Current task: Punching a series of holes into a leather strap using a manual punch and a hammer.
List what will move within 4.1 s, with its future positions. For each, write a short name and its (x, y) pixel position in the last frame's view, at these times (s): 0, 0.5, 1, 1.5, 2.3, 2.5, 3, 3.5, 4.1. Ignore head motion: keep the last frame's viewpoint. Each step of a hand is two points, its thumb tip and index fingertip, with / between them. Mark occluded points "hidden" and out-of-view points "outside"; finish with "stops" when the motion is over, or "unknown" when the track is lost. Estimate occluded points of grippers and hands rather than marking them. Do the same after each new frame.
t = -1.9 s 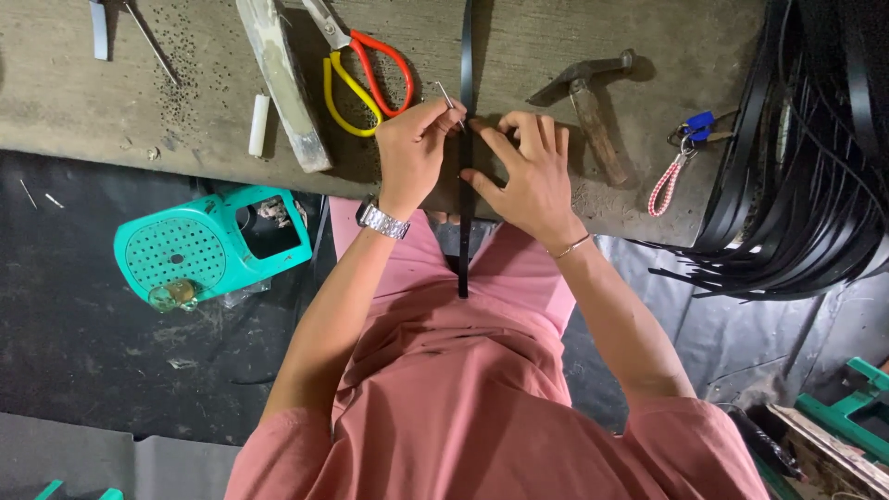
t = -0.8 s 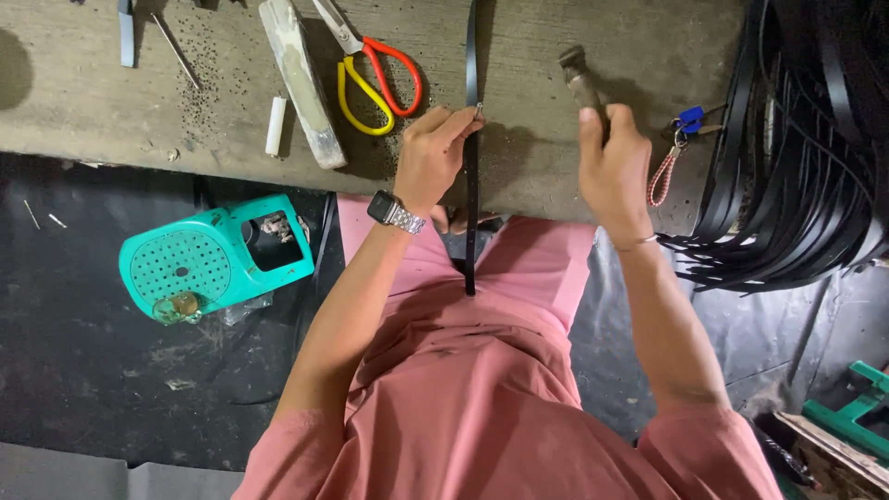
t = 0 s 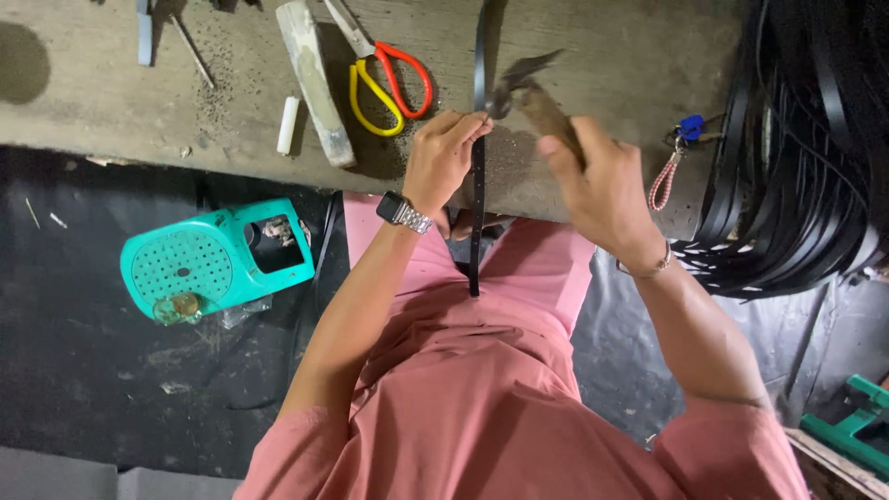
thin metal hole punch: (488, 119) (470, 109) (470, 116) (427, 103) (428, 99) (430, 95) (442, 113) stops
wooden-handled hammer: (542, 108) (597, 105) stops
black leather strap: (479, 136) (479, 136) (478, 131) (477, 131) (472, 131) (472, 131) (569, 106) stops
left hand: (479, 121)/(483, 127) (473, 115)/(486, 99) (479, 118)/(481, 124) (429, 100)/(446, 114) (433, 102)/(422, 96) (429, 97)/(425, 86) (503, 159)/(504, 111) (496, 238)/(506, 201) (506, 224)/(508, 174)
right hand: (544, 135)/(570, 157) (589, 127)/(612, 100) (478, 148)/(497, 135) (475, 148)/(484, 119) (501, 132)/(496, 123) (469, 158)/(490, 154) (584, 127)/(579, 144) stops

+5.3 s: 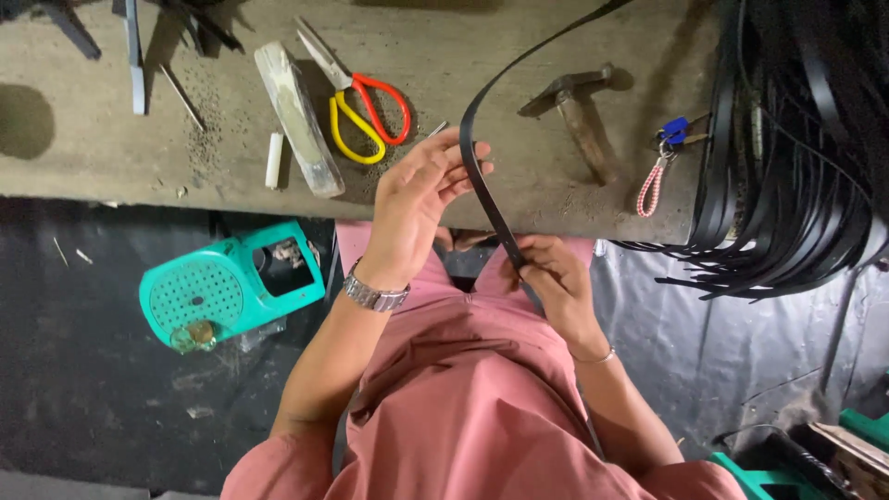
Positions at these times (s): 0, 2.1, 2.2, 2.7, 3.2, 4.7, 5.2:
left hand: (443, 161)/(458, 128) outside (345, 15)/(352, 2) (499, 176)/(507, 163) (502, 177)/(507, 174) (722, 291)/(737, 302) (722, 300)/(735, 298)
right hand: (520, 271)/(511, 248) outside (597, 13)/outside (539, 185)/(549, 159) (595, 162)/(581, 148) (738, 290)/(769, 293) (717, 281)/(714, 284)

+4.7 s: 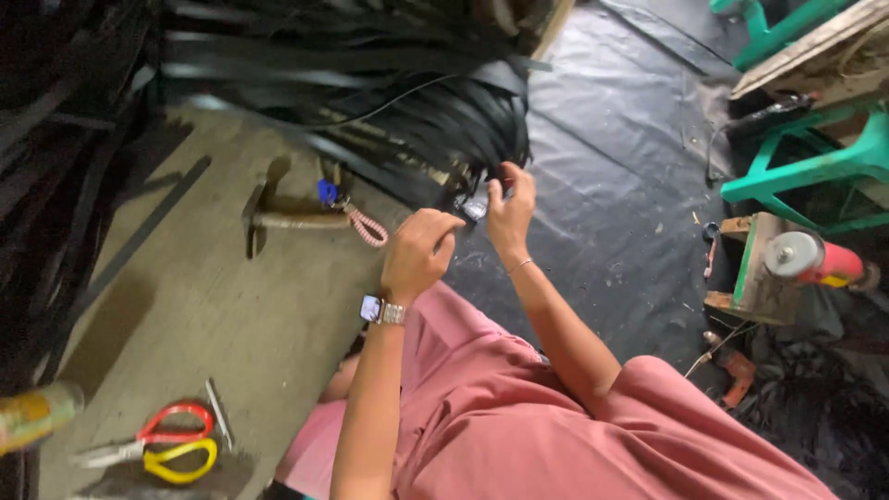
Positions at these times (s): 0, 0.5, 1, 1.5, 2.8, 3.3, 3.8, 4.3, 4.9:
black leather strap: hidden (459, 138) (459, 140) (465, 148) (411, 200) (377, 197) (175, 369) (198, 348) (186, 375)
left hand: (452, 228)/(465, 223) (464, 227)/(468, 216) (451, 220)/(455, 217) outside (390, 319)/(369, 287) (379, 310)/(379, 299) (312, 398)/(319, 411) (333, 410)/(338, 412) (330, 421)/(331, 418)
right hand: (493, 182)/(504, 163) (474, 198)/(478, 200) (473, 202)/(468, 206) (477, 198)/(477, 191) (416, 260)/(416, 260) (382, 134)/(375, 138) (77, 362)/(61, 350) (110, 192)/(110, 208) (23, 279)/(53, 285)

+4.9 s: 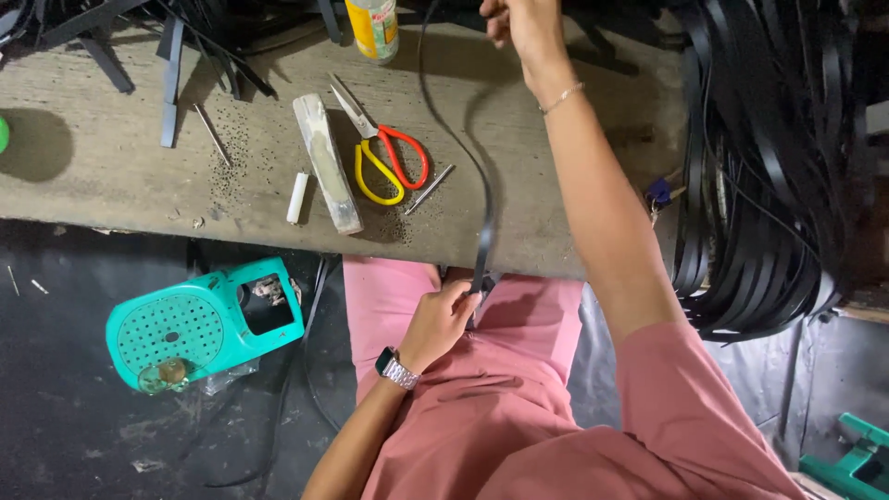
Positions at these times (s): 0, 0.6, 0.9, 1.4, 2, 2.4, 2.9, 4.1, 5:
thin metal hole punch: (429, 189) (429, 189) (429, 189) (429, 189) (429, 189) (429, 189) (429, 189) (461, 193) (462, 179)
black leather strap: (464, 149) (497, 156) (497, 172) (511, 170) (513, 177) (510, 175) (514, 171) (518, 163) (512, 170)
left hand: (480, 295)/(476, 292) (498, 283)/(492, 286) (494, 275)/(491, 287) (491, 261)/(476, 286) (496, 277)/(493, 299) (497, 279)/(494, 292) (448, 195)/(441, 179) (458, 205)/(458, 199) (490, 235)/(505, 218)
right hand: outside (493, 212)/(493, 164) (491, 234)/(486, 186) (487, 245)/(504, 173) (521, 217)/(520, 176) (486, 257)/(526, 173) (492, 246)/(530, 162) (489, 236)/(525, 155) (508, 245)/(518, 163)

